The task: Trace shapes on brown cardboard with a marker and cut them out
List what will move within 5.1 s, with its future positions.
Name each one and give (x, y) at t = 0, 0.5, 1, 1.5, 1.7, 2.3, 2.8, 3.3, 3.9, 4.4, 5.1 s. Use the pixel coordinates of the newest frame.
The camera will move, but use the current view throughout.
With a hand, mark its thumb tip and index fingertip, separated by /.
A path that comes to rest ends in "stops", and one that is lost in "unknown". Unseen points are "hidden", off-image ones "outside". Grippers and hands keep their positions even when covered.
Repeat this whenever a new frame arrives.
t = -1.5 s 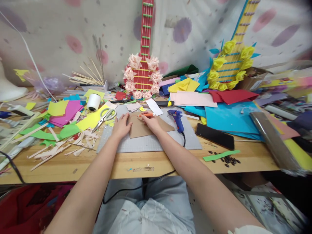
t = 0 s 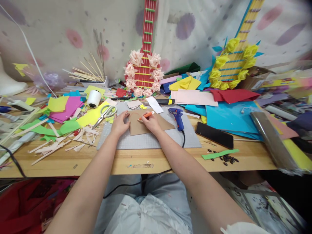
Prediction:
orange marker: (147, 116) (146, 116) (142, 119) (144, 118) (143, 119) (151, 113) (148, 110) (140, 111) stops
right hand: (142, 116)/(142, 119) (142, 117)/(142, 119) (137, 121)/(139, 122) (139, 119)/(139, 121) (137, 121)/(139, 122) (148, 113)/(147, 114) (142, 108)/(143, 114) (136, 112)/(137, 114) stops

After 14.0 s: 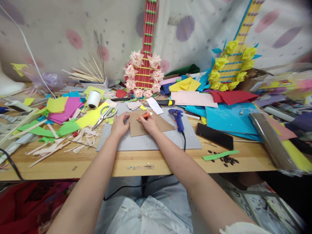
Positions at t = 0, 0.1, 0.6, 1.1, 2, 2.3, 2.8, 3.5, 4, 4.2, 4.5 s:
orange marker: (145, 116) (145, 116) (145, 116) (144, 118) (145, 118) (143, 119) (140, 123) (143, 120) stops
right hand: (141, 116)/(142, 118) (140, 117)/(142, 118) (140, 117)/(142, 119) (139, 118)/(141, 120) (140, 118)/(143, 119) (138, 120)/(141, 121) (135, 125)/(138, 124) (139, 122)/(141, 122) stops

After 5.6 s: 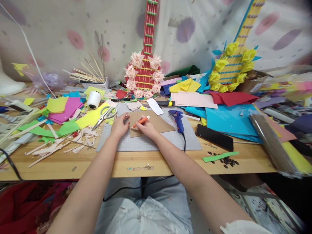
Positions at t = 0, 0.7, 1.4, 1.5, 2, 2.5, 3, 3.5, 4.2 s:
brown cardboard piece: (146, 124) (146, 124) (146, 124) (146, 124) (146, 124) (146, 124) (146, 124) (145, 125) (130, 120)
orange marker: (141, 122) (142, 122) (141, 122) (141, 122) (153, 114) stops
left hand: (129, 122)/(129, 113) (129, 122)/(129, 113) (129, 122)/(129, 113) (129, 122)/(129, 113) (128, 122)/(128, 112) (119, 118)/(121, 109) (125, 121)/(125, 112) (135, 121)/(128, 112) (110, 114)/(106, 106)
right hand: (136, 123)/(138, 124) (137, 124)/(139, 123) (136, 124)/(138, 123) (136, 124)/(138, 124) (150, 112)/(153, 115) (152, 111)/(154, 113) (152, 108)/(151, 112) (144, 113)/(143, 112) (148, 113)/(148, 109)

